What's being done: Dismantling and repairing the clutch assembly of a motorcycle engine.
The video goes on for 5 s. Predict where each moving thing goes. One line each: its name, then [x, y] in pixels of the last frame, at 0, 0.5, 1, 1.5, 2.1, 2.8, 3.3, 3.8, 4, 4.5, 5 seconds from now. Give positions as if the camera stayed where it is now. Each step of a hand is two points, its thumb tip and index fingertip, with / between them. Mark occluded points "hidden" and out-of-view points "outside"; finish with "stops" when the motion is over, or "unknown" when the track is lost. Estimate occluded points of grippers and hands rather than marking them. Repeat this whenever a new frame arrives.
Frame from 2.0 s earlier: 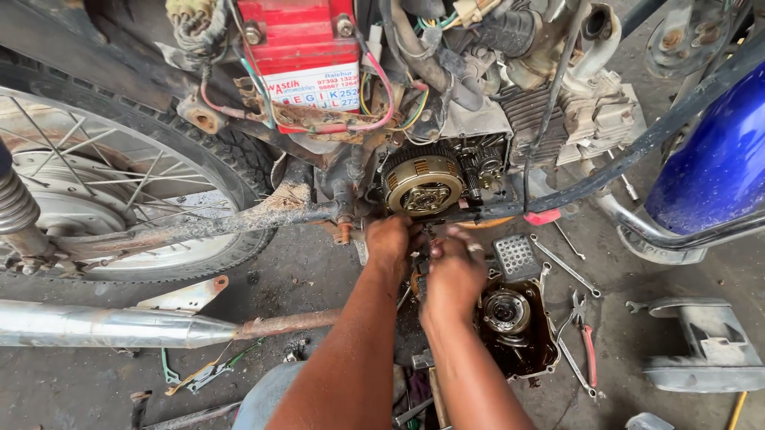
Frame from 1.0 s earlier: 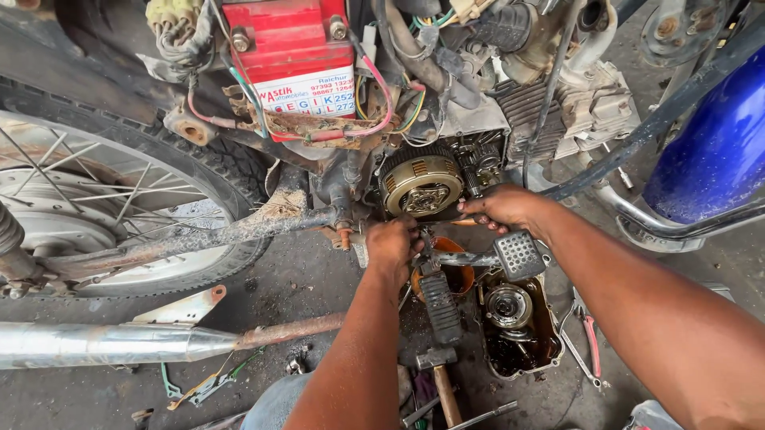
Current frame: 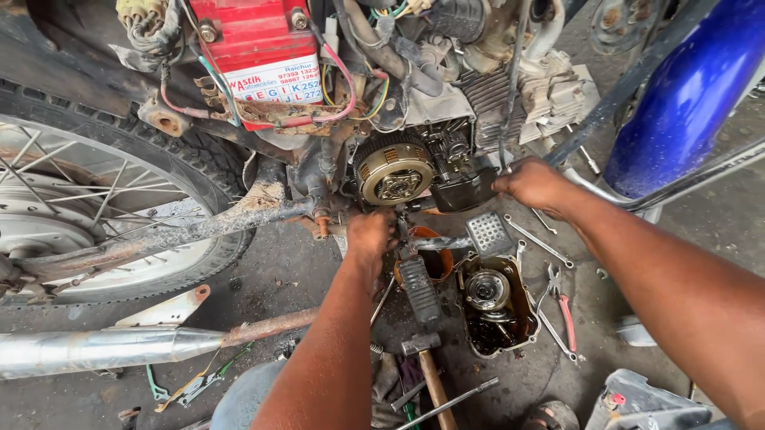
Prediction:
left hand: [387, 215]/[393, 215] [391, 222]/[398, 227] [404, 231]/[382, 228] [408, 227]/[394, 249] [405, 226]/[405, 239] [407, 226]/[402, 236] [408, 224]/[403, 235] [406, 225]/[398, 235] stops
right hand: [493, 187]/[500, 193] [487, 189]/[504, 183] [478, 196]/[496, 192] [477, 198]/[489, 194] [476, 197]/[492, 198] [479, 196]/[490, 194] [480, 196]/[488, 194] [476, 197]/[484, 192] [476, 198]/[484, 193] [474, 199]/[483, 193] [493, 190]/[498, 196]

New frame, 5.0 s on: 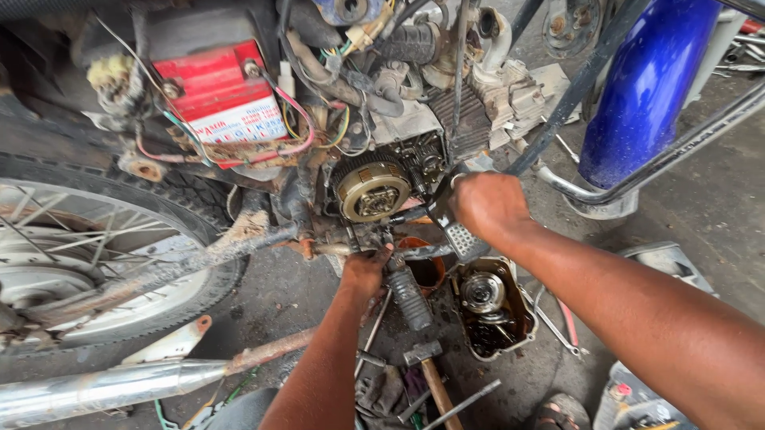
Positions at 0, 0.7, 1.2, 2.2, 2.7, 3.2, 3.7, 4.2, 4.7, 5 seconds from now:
black oily engine guard plate: [443, 203] [499, 336] [498, 333] [504, 360] stops
dirty brown rag: [380, 392] [380, 392] [380, 392] [380, 392] [372, 385] [361, 375] [401, 306] [358, 326] [343, 284] [333, 289]
left hand: [388, 244]/[383, 255] [396, 245]/[391, 269] [389, 257]/[388, 258] [374, 289]/[363, 270] [328, 296]/[316, 280] [326, 311]/[335, 302] [430, 323]/[408, 288] [358, 258]/[397, 271] [359, 278]/[374, 298] [346, 280]/[340, 263]
right hand: [467, 201]/[473, 206] [530, 326]/[538, 330] [517, 317]/[521, 321] [441, 390]/[441, 379] unknown

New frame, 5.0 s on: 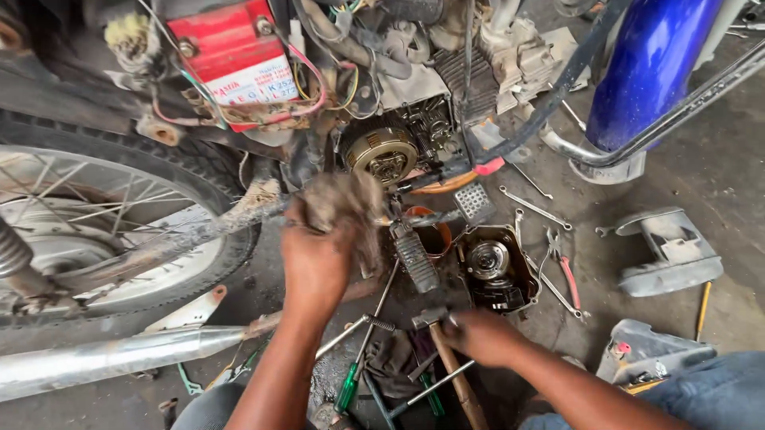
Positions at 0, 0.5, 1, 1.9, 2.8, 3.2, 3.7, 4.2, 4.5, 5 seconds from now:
dirty brown rag: [344, 213] [382, 298] [513, 378] [509, 263] outside outside outside [438, 306] [440, 287] [478, 350]
T-handle socket wrench with teal handle: [430, 389] [434, 391] [486, 327] [508, 278] [502, 292] [543, 305] [504, 278] [477, 267] [449, 273] [489, 251]
left hand: [351, 220]/[344, 203] [410, 321]/[421, 297] [494, 318]/[475, 314] [470, 204]/[465, 218] [498, 285]/[509, 288] [530, 279]/[530, 297] [505, 272]/[510, 276] [454, 355]/[446, 329] [472, 388]/[455, 365] [425, 353]/[405, 340]
right hand: [450, 336]/[452, 326] [474, 380]/[485, 371] [575, 222]/[537, 218] [615, 254]/[577, 257] [723, 213]/[611, 238] [617, 316]/[592, 327] [532, 331]/[486, 323] [491, 337]/[458, 330] [476, 342]/[456, 323] [487, 340]/[475, 320]

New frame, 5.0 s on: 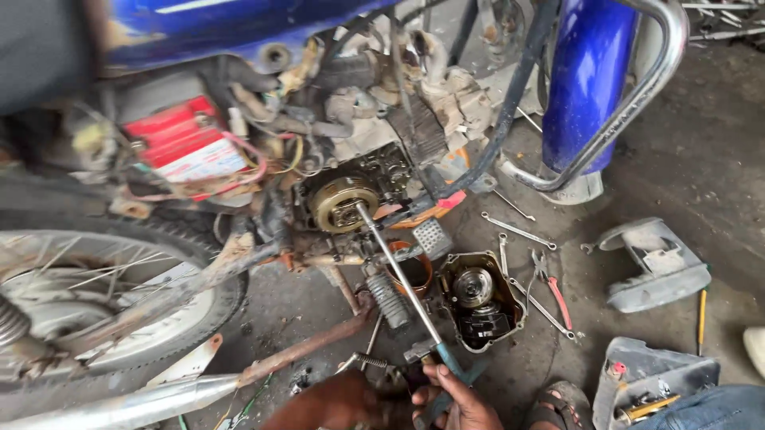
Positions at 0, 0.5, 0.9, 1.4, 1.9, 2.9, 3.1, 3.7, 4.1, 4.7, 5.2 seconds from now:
dirty brown rag: [388, 406] outside outside stops
T-handle socket wrench with teal handle: [417, 303] [410, 315] [411, 315] [409, 319] [419, 321] [413, 296] [414, 307] [419, 318] [435, 320] [419, 310] [412, 313]
left hand: [382, 411]/[368, 400] [425, 326]/[428, 324] [430, 320]/[429, 320] [428, 320]/[429, 322] [451, 333]/[446, 348] [434, 300]/[439, 306] [432, 305]/[438, 302] [422, 293]/[431, 291] [425, 282]/[432, 277] [411, 273]/[420, 268] [403, 276]/[415, 267]
right hand: [446, 392]/[435, 371] [465, 346]/[458, 338] [500, 328]/[479, 326] [512, 313]/[478, 324] [517, 303]/[479, 330] [472, 372]/[470, 363] [450, 404]/[459, 358] outside/[458, 395] outside/[473, 381] outside/[448, 394] [507, 369]/[545, 334]

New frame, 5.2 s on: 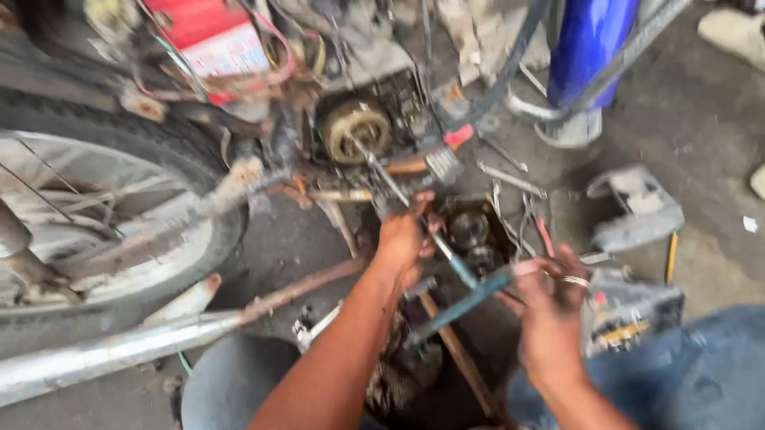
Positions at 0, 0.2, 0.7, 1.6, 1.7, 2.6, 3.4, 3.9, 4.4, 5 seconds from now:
T-handle socket wrench with teal handle: [430, 231] [426, 233] [414, 234] [414, 232] [414, 231] [421, 254] [424, 239] [421, 254] [433, 249] [414, 245]
left hand: [422, 199]/[432, 193] [411, 194]/[425, 191] [408, 199]/[422, 196] [408, 195]/[421, 199] [413, 194]/[420, 206] [442, 246]/[447, 240] [429, 225]/[436, 224] [431, 227]/[436, 216] [435, 222]/[439, 215] [426, 236]/[432, 229]
right hand: [520, 273]/[555, 246] [549, 248]/[572, 234] [545, 198]/[517, 222] [524, 196]/[500, 225] [515, 200]/[492, 229] unknown

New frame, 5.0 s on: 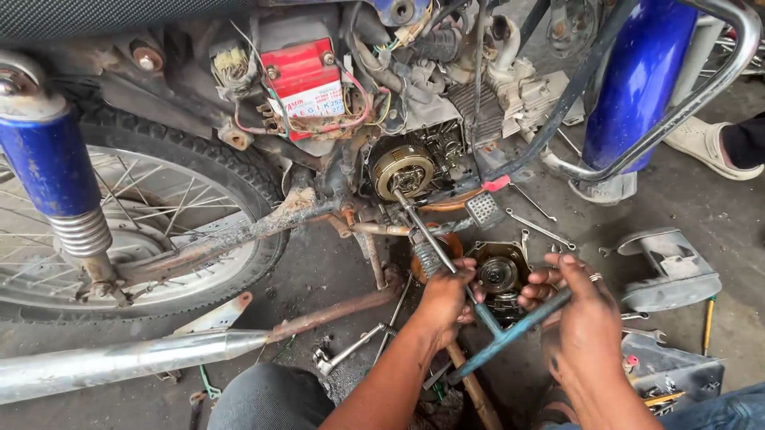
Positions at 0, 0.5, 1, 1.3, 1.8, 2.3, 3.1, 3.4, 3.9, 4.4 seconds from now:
T-handle socket wrench with teal handle: [458, 276] [451, 285] [446, 292] [444, 300] [447, 284] [456, 278] [444, 276] [447, 273] [458, 275] [460, 272]
left hand: [468, 269]/[473, 263] [464, 273]/[465, 278] [466, 311]/[458, 309] [472, 315]/[475, 312] [467, 285]/[473, 280] [461, 275]/[465, 270] [450, 261]/[454, 254] [451, 259]/[455, 253] [467, 261]/[472, 259] [469, 257]/[475, 254]
right hand: [567, 258]/[551, 254] [563, 257]/[539, 274] [579, 242]/[537, 269] [499, 282]/[480, 279] [515, 338]/[515, 332] [518, 369]/[545, 327] [500, 351]/[529, 303] [466, 371]/[469, 348] [523, 343]/[535, 309] [540, 280]/[539, 266]

